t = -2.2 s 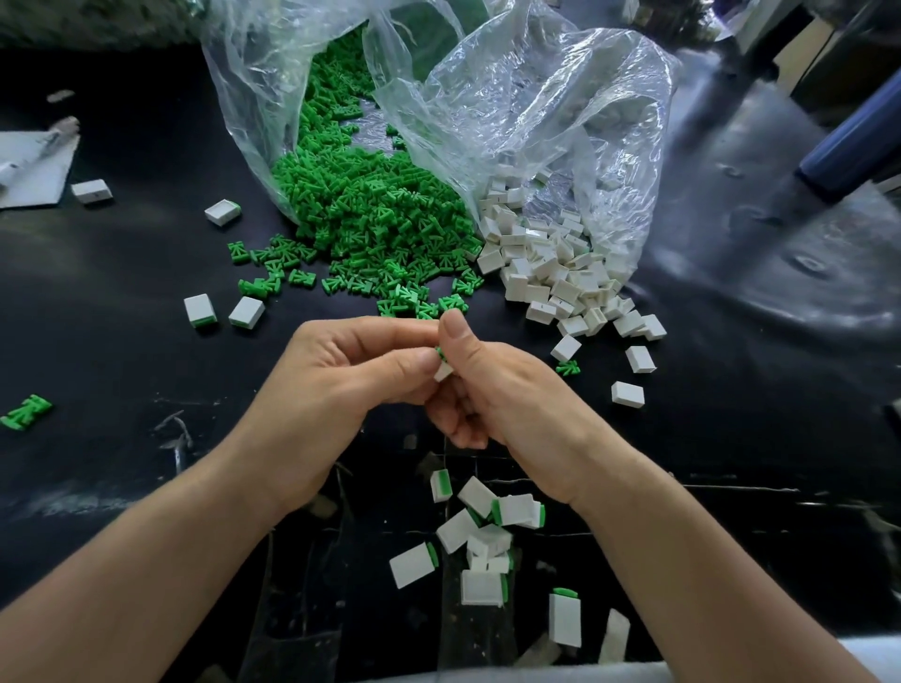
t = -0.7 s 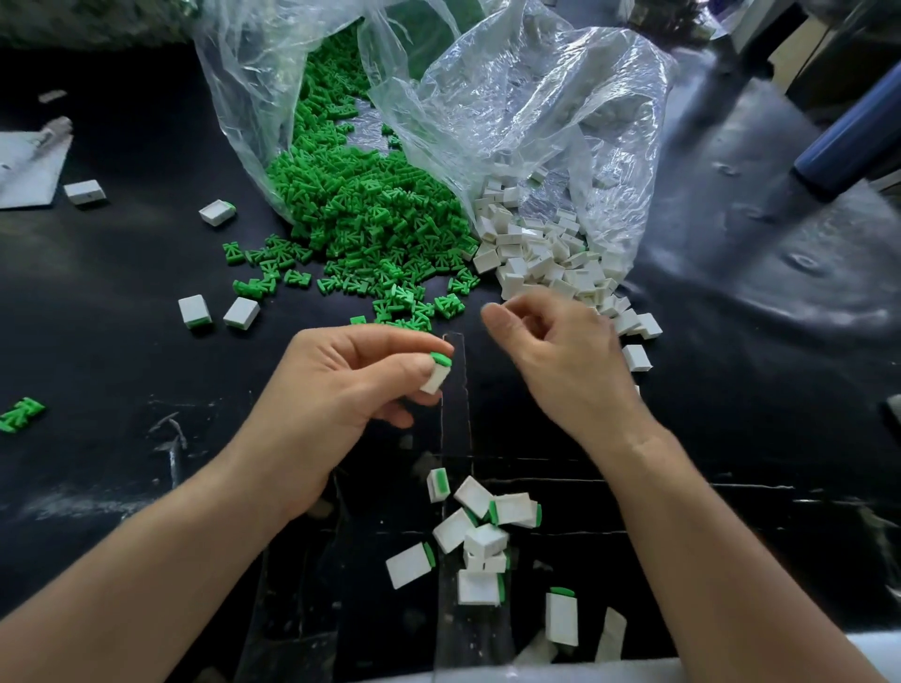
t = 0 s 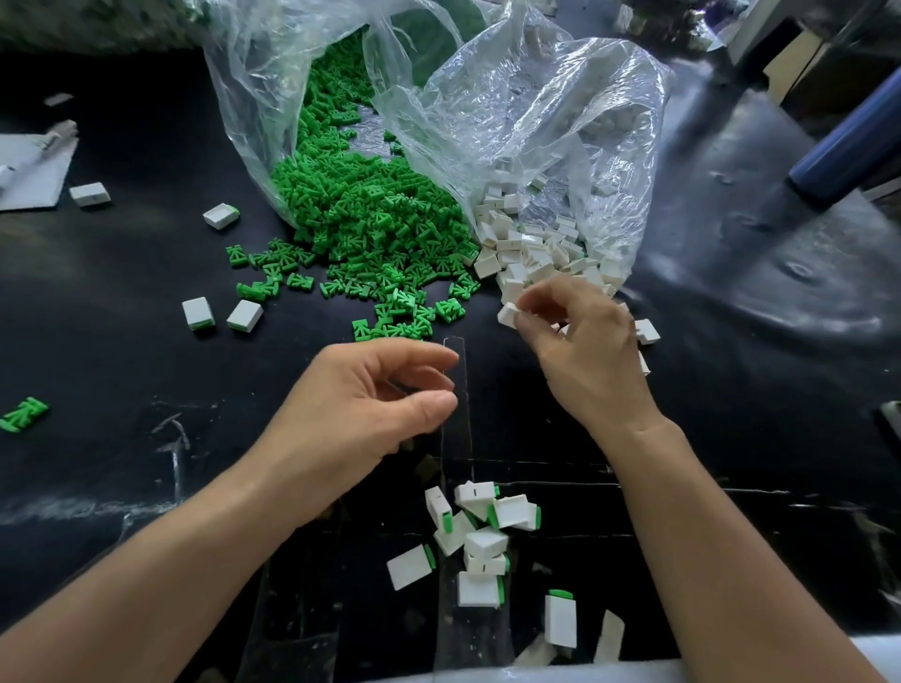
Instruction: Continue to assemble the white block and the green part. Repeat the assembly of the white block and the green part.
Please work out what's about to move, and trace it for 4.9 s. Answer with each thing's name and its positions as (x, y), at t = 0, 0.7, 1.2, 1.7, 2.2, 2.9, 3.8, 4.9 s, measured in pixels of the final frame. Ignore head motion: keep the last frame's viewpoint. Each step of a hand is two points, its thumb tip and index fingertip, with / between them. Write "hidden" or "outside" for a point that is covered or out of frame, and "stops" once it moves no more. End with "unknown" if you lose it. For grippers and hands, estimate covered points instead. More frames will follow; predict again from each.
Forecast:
white block: (510, 315) (433, 383) (433, 382) (433, 374) (424, 366) (425, 371) (432, 358) (431, 379)
green plastic clip: (449, 310) (449, 310) (477, 330) (470, 330) (443, 358) (435, 368) (451, 351) (429, 360)
left hand: (459, 400)/(471, 361) (434, 392)/(448, 380) (431, 392)/(459, 366) (445, 383)/(443, 375) (440, 374)/(440, 365) (443, 382)/(442, 373) (445, 381)/(455, 365) (433, 372)/(464, 362)
right hand: (510, 312)/(510, 306) (462, 324)/(445, 270) (467, 330)/(458, 306) (468, 326)/(476, 319) (438, 359)/(440, 350) (434, 354)/(449, 387) (465, 312)/(412, 392) (431, 337)/(392, 420)

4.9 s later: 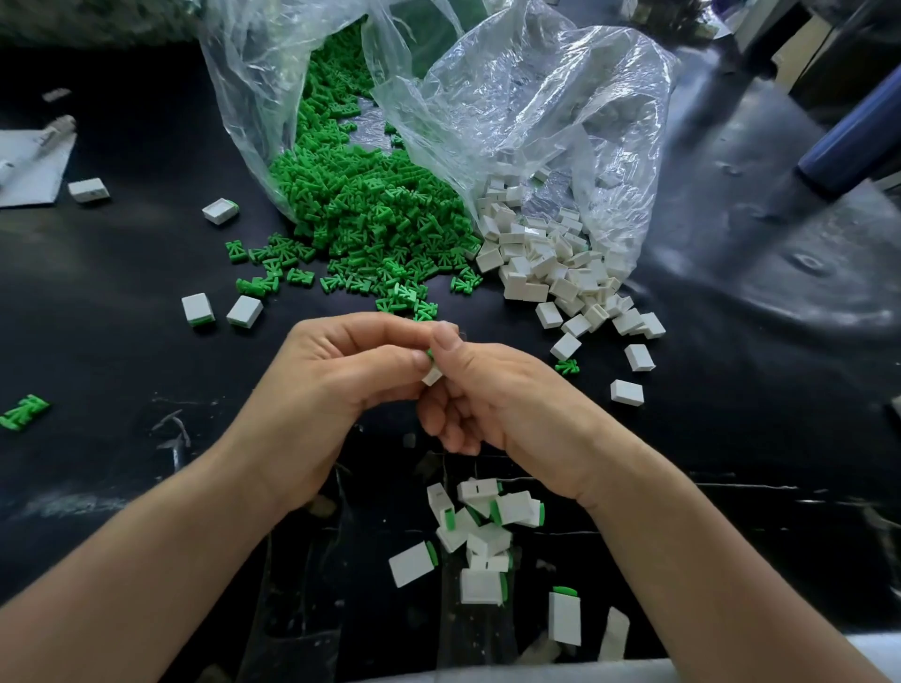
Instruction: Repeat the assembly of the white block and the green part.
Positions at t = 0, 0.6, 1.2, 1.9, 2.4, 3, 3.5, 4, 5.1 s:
white block: (432, 375) (432, 376) (432, 378) (452, 394) (437, 462) stops
green plastic clip: (429, 355) hidden hidden (459, 374) (447, 479) stops
white block: (548, 314) (548, 314) (548, 314) (548, 314) (549, 313) (446, 365) (433, 362) stops
green plastic clip: hidden hidden hidden (480, 358) (480, 358) (480, 358) (480, 358) (482, 353) (462, 351)
left hand: (434, 367)/(465, 357) (436, 377)/(464, 364) (451, 381)/(466, 352) (462, 395)/(467, 378) (484, 410)/(492, 405) (458, 394)/(472, 332) (433, 374)/(452, 346) (436, 374)/(447, 360) (442, 377)/(445, 356)
right hand: (432, 332)/(393, 416) (416, 337)/(382, 376) (421, 325)/(395, 394) (554, 277)/(551, 284) (539, 306)/(560, 294) (437, 367)/(444, 373) (484, 333)/(478, 321) (464, 354)/(464, 335) (452, 353)/(420, 331)

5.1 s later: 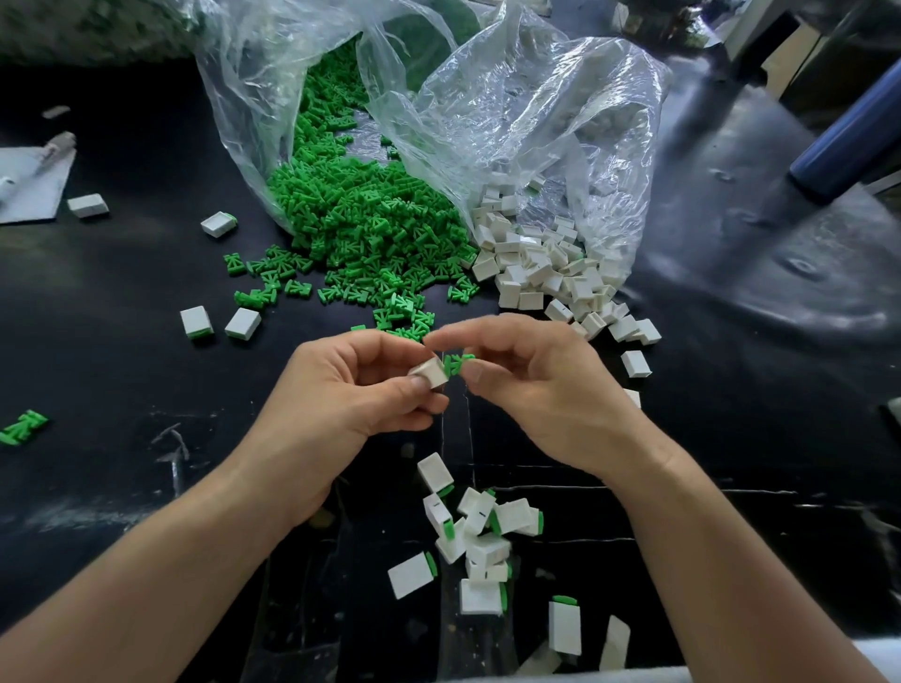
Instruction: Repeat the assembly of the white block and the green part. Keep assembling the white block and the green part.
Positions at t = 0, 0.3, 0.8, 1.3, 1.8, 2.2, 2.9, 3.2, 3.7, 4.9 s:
white block: (429, 373) (432, 374) (431, 378) (423, 375) (428, 380) (423, 403) (434, 363) (435, 372) (436, 385) hidden
green plastic clip: (456, 363) (468, 372) (447, 369) (437, 372) (440, 378) (441, 371) (443, 358) (430, 365) hidden hidden
left hand: (439, 387)/(442, 367) (442, 388)/(443, 372) (444, 389)/(439, 374) (439, 385)/(435, 371) (444, 394)/(440, 381) (437, 415)/(436, 409) (451, 386)/(458, 373) (447, 381)/(461, 370) (441, 382)/(474, 373) (425, 388)/(456, 377)
right hand: (449, 362)/(417, 342) (449, 348)/(460, 350) (442, 355)/(454, 355) (435, 360)/(446, 364) (438, 370)/(451, 399) (433, 393)/(450, 408) (447, 316)/(405, 411) (432, 335)/(402, 409) (431, 338)/(412, 417) (414, 344)/(380, 369)

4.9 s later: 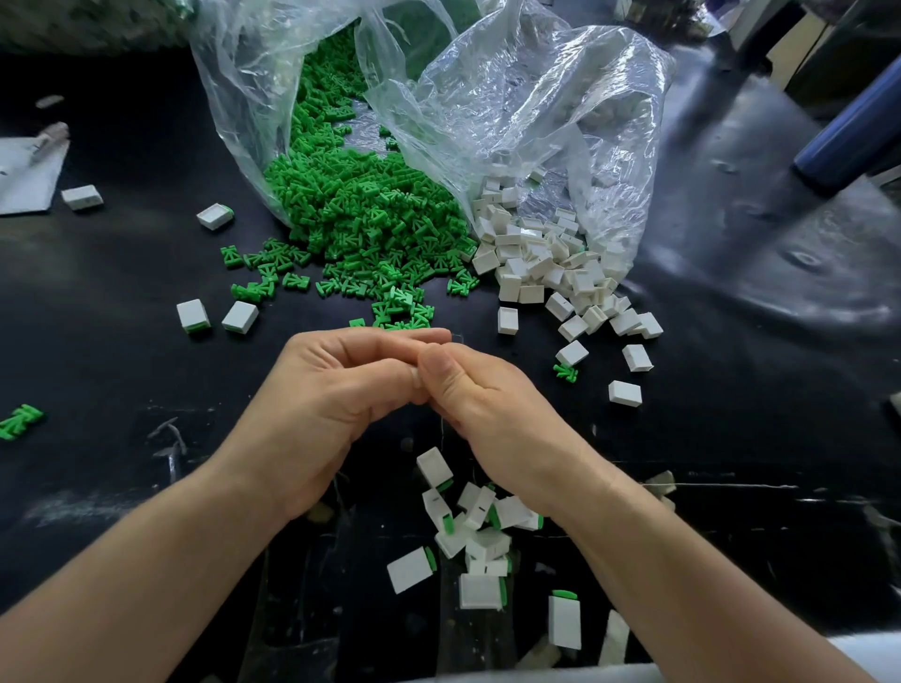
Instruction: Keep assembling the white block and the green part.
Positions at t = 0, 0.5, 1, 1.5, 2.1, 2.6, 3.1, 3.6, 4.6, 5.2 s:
white block: hidden hidden (451, 410) (452, 480) stops
green plastic clip: hidden hidden (462, 391) (462, 463) stops
white block: (507, 321) (507, 321) (507, 321) (505, 326) (400, 369) (388, 347) (399, 353) (405, 349) (424, 363) (425, 364)
green plastic clip: hidden hidden hidden hidden hidden (427, 351) (435, 368) (437, 366) (433, 356) (431, 357)
left hand: (424, 382)/(456, 370) (446, 396)/(461, 369) (463, 400)/(475, 383) (468, 408)/(475, 395) (408, 352)/(412, 326) (400, 351)/(404, 330) (399, 354)/(407, 331) (403, 353)/(410, 337) (442, 377)/(456, 357) (441, 372)/(451, 362)
right hand: (413, 337)/(379, 362) (413, 331)/(389, 394) (488, 318)/(495, 291) (493, 328)/(492, 295) (396, 379)/(412, 334) (425, 371)/(416, 338) (444, 357)/(434, 331) (415, 370)/(422, 343) (435, 356)/(424, 347) (429, 350)/(439, 374)

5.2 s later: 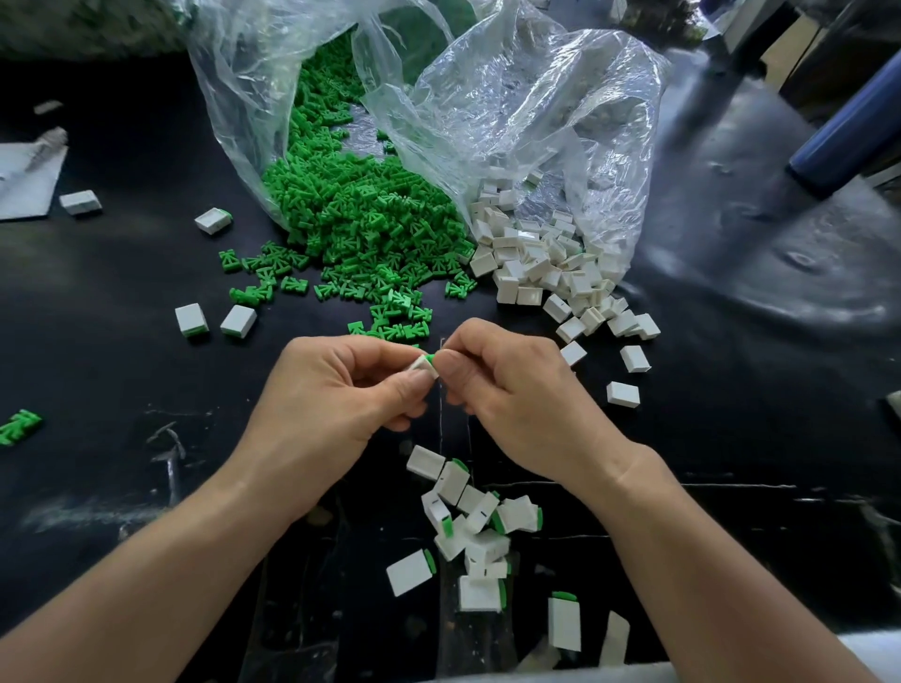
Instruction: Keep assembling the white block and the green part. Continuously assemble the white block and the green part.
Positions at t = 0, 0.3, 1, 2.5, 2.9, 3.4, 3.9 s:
white block: (422, 366) (434, 395) (437, 428) (422, 385) (425, 415) (415, 356) (424, 373)
green plastic clip: (429, 359) (441, 386) hidden (434, 384) (436, 416) (431, 354) (436, 372)
left hand: (439, 375)/(449, 365) (447, 407)/(460, 401) (445, 441)/(453, 444) (438, 398)/(446, 399) (432, 424)/(437, 436) (438, 378)/(446, 367) (441, 393)/(452, 382)
right hand: (428, 353)/(438, 376) (440, 381)/(461, 405) (435, 417)/(473, 430) (431, 380)/(460, 403) (427, 409)/(467, 419) (430, 344)/(446, 387) (433, 361)/(452, 394)

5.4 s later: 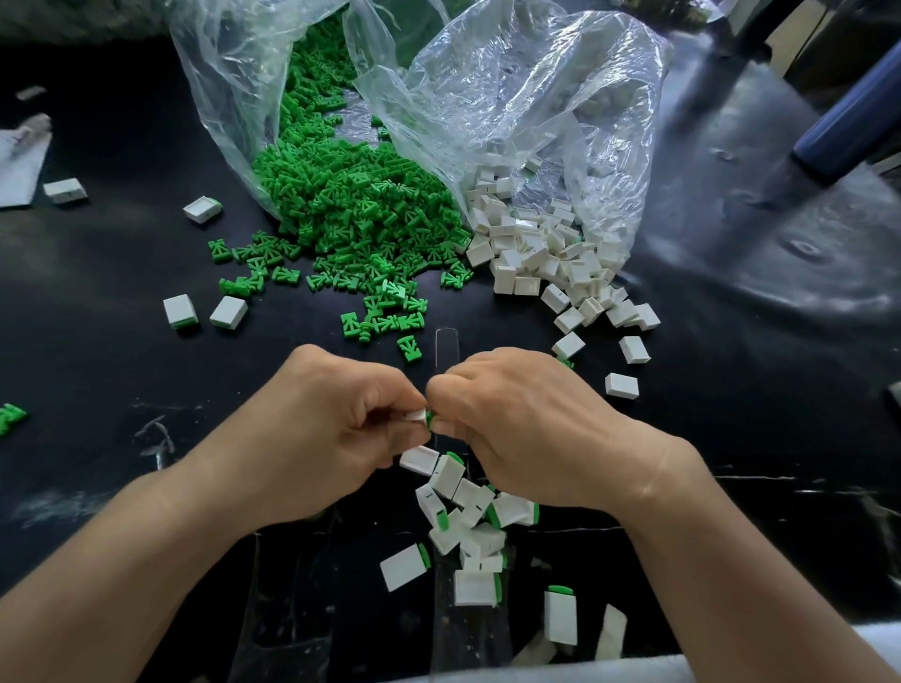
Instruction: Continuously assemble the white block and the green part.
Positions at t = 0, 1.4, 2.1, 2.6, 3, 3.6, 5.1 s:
white block: (417, 417) (423, 357) hidden hidden hidden (427, 370) hidden
green plastic clip: (428, 418) (439, 354) hidden hidden hidden (427, 348) hidden
left hand: (431, 431)/(422, 439) (436, 378)/(455, 351) (442, 390)/(463, 351) (441, 386)/(459, 360) (437, 392)/(461, 363) (438, 385)/(458, 348) (430, 409)/(444, 370)
right hand: (444, 408)/(451, 417) (448, 286)/(377, 386) (412, 324)/(394, 397) (404, 310)/(346, 384) (401, 330)/(360, 420) (410, 322)/(380, 392) (394, 353)/(403, 396)

